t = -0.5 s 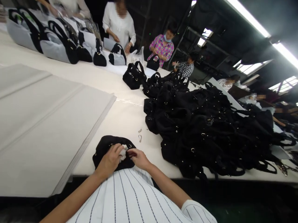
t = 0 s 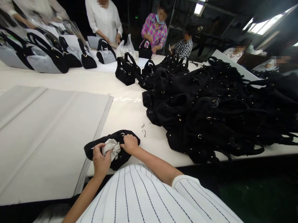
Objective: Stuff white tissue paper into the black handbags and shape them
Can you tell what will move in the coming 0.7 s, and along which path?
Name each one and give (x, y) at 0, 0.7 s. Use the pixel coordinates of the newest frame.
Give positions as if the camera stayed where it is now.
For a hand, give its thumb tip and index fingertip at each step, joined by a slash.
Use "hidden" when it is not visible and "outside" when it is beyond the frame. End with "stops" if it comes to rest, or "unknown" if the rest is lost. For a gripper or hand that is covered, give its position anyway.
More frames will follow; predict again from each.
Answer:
left hand: (110, 148)/(105, 145) (126, 143)/(128, 146)
right hand: (120, 145)/(123, 141) (133, 148)/(135, 146)

